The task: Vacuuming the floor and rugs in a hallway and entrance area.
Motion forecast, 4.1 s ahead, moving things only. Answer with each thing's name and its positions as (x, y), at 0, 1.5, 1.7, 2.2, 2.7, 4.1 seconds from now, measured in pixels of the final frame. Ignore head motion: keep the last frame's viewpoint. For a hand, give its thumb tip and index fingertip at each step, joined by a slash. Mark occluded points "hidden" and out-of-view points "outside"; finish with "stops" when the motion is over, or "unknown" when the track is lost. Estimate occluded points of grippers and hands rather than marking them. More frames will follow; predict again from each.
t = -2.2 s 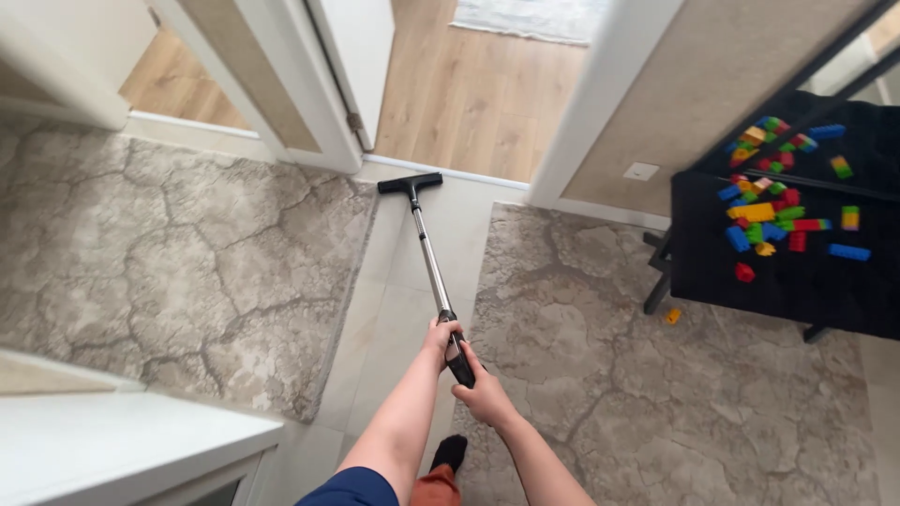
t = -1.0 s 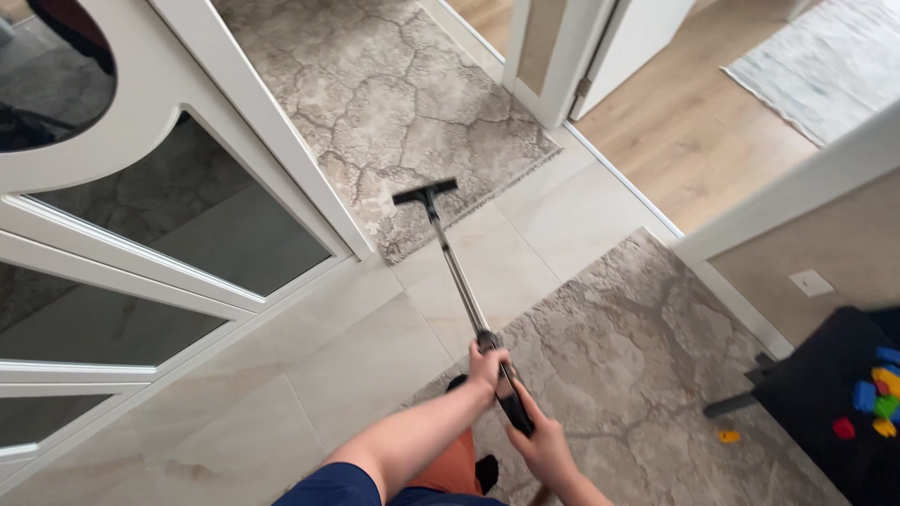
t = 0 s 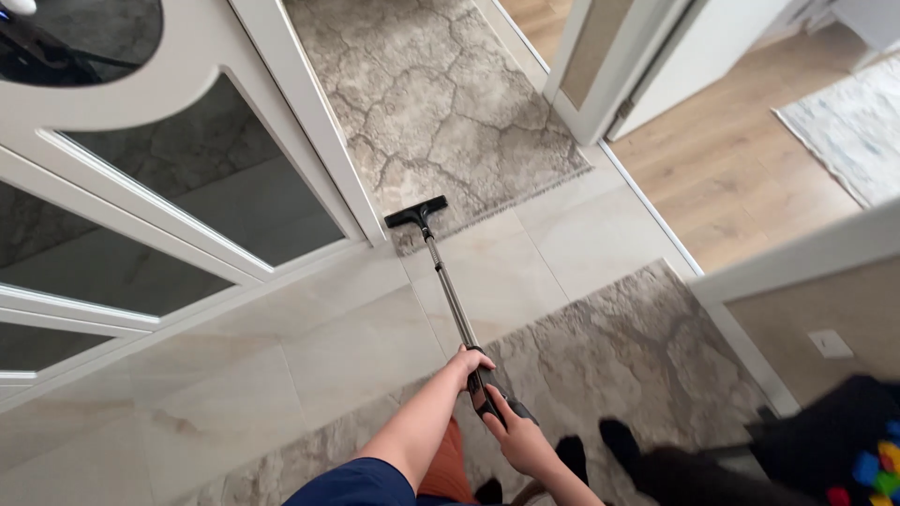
vacuum cleaner wand with black floor nozzle: (454, 302) (491, 345) (483, 377) (482, 428) (381, 373) (215, 297)
left hand: (494, 362)/(478, 347) (516, 403)/(493, 381) (507, 437)/(494, 422) (508, 484)/(501, 469) (439, 413)/(422, 389) (283, 284)/(269, 296)
right hand: (489, 417)/(493, 385) (513, 469)/(528, 439) (504, 504)/(520, 472) outside outside/(425, 457) (323, 278)/(289, 268)

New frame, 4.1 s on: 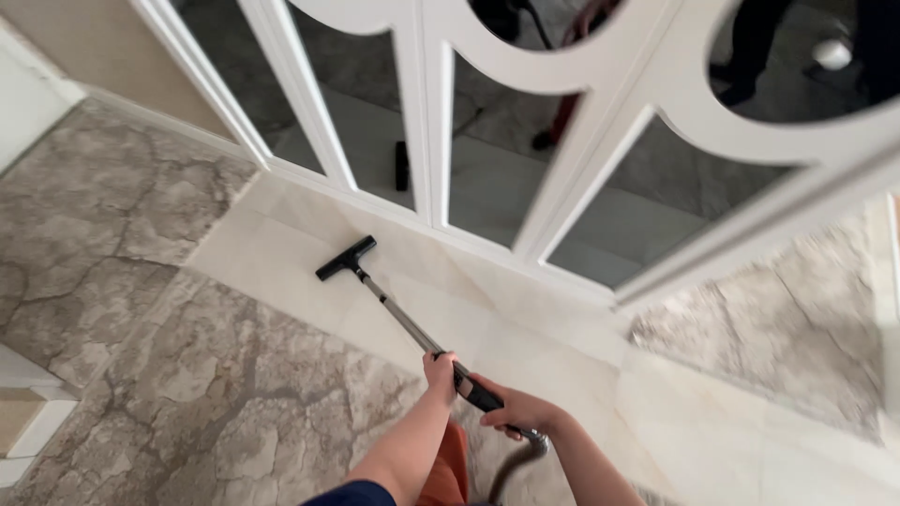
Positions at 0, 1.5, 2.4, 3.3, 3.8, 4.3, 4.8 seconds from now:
vacuum cleaner wand with black floor nozzle: (409, 325) (256, 302) (168, 363) (340, 486) outside outside outside
left hand: (454, 352)/(437, 345) (346, 315)/(336, 317) (253, 363)/(235, 382) (405, 469)/(382, 489) outside outside (394, 498)/outside
right hand: (485, 422)/(471, 372) (362, 340)/(360, 332) (238, 387)/(236, 389) (414, 504)/(406, 504) outside outside outside

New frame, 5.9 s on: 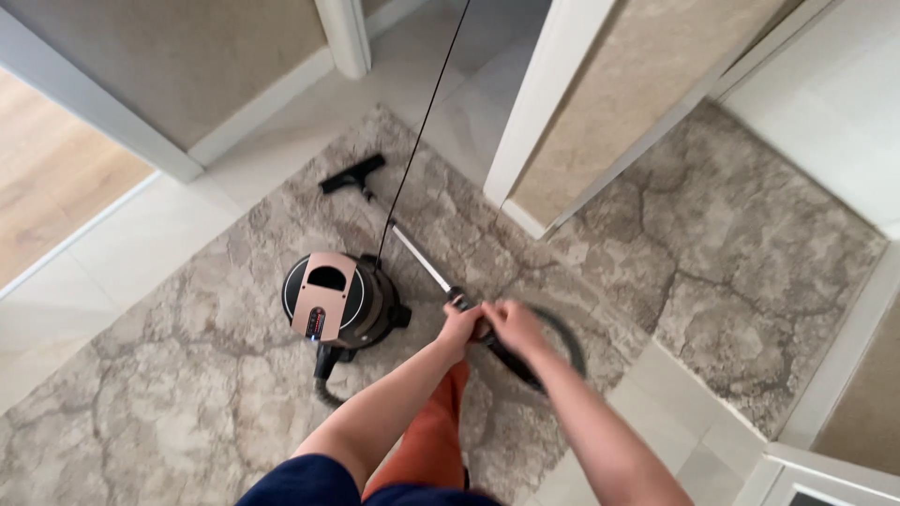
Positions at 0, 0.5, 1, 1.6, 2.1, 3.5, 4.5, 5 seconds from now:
vacuum cleaner wand with black floor nozzle: (423, 261) (410, 262) (419, 190) (484, 284) (576, 378) (639, 210) (543, 392) (702, 296)
left hand: (478, 303)/(462, 301) (449, 290)/(440, 291) (438, 207)/(425, 201) (510, 323)/(504, 331) (618, 442)/(606, 418) (623, 240)/(627, 222) (545, 435)/(538, 473) (687, 330)/(674, 310)
right hand: (482, 301)/(484, 300) (466, 344)/(456, 296) (442, 222)/(435, 207) (536, 352)/(526, 327) (634, 502)/(620, 466) (638, 234)/(623, 242) (545, 478)/(541, 452) (702, 348)/(697, 342)

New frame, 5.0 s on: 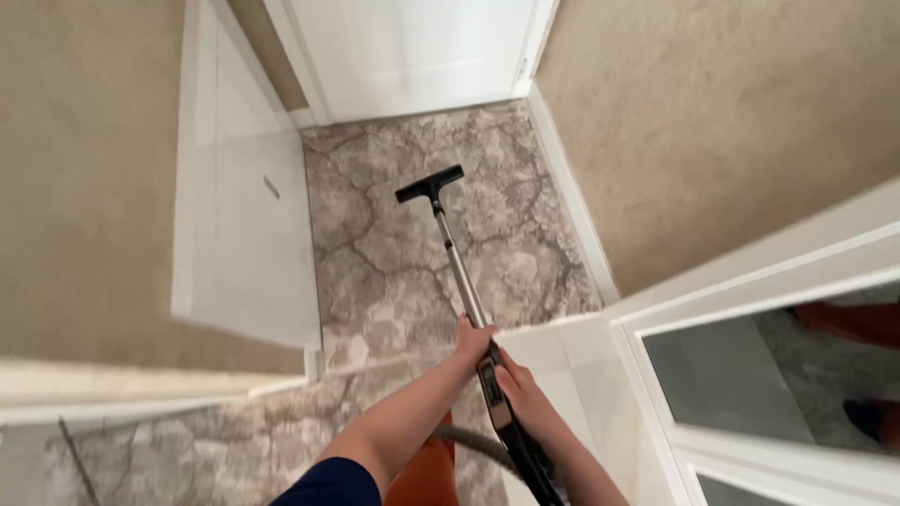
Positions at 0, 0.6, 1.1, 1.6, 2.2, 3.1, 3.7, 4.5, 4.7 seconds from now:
vacuum cleaner wand with black floor nozzle: (471, 302) (435, 150) (408, 149) (417, 185) (426, 246) (463, 136) (447, 210) (390, 213) (375, 178)
left hand: (494, 324)/(475, 313) (448, 184)/(445, 182) (429, 184)/(414, 180) (436, 222)/(433, 225) (436, 290)/(432, 276) (471, 140)/(467, 139) (436, 251)/(429, 241) (367, 262)/(367, 254) (380, 207)/(372, 202)
right hand: (498, 373)/(498, 355) (454, 215)/(462, 182) (422, 213)/(437, 192) (432, 240)/(441, 229) (416, 280)/(425, 264) (458, 165)/(460, 160) (430, 246)/(452, 237) (377, 253)/(389, 234) (373, 206)/(384, 189)

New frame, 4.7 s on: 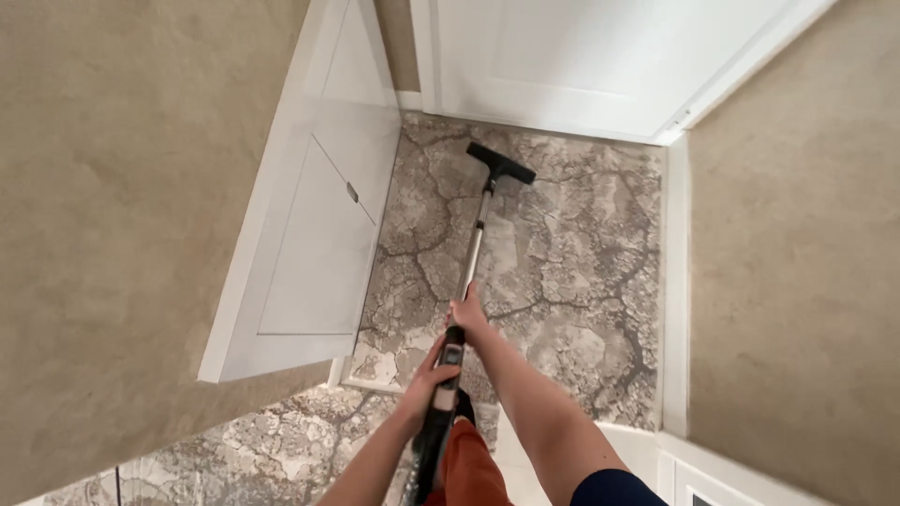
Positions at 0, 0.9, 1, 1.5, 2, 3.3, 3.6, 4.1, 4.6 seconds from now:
vacuum cleaner wand with black floor nozzle: (465, 288) (415, 367) (401, 392) outside outside outside outside outside outside
left hand: (454, 375)/(448, 339) (393, 498)/(392, 452) outside/(378, 483) outside outside outside outside outside outside
right hand: (451, 303)/(472, 279) (412, 397)/(414, 369) (398, 417)/(410, 383) outside outside outside outside outside outside

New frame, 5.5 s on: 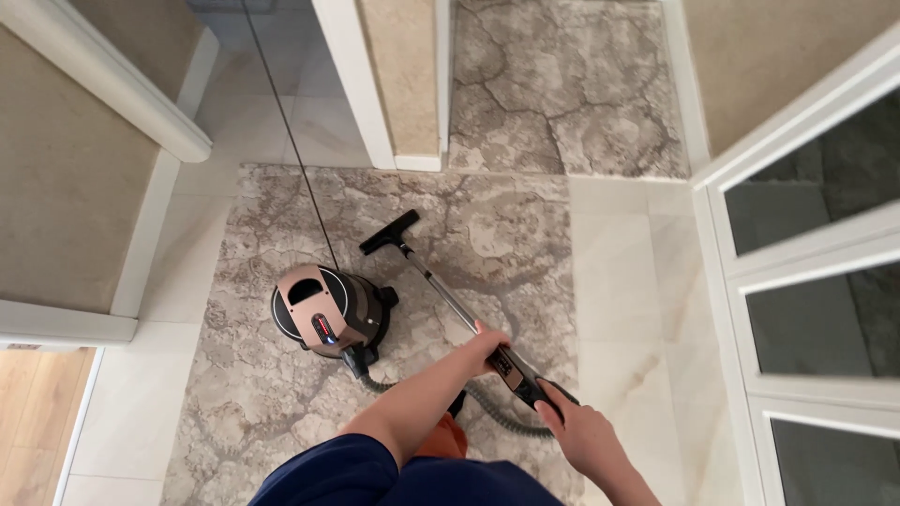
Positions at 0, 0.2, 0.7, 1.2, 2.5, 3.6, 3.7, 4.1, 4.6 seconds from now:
vacuum cleaner wand with black floor nozzle: (454, 305) (495, 352) (632, 490) (638, 399) outside outside outside outside outside
left hand: (510, 340)/(492, 335) (547, 384)/(530, 376) outside (636, 462)/(624, 433) outside outside outside outside outside
right hand: (540, 408)/(543, 386) (582, 476)/(584, 448) outside (597, 499)/(637, 487) outside outside outside outside outside

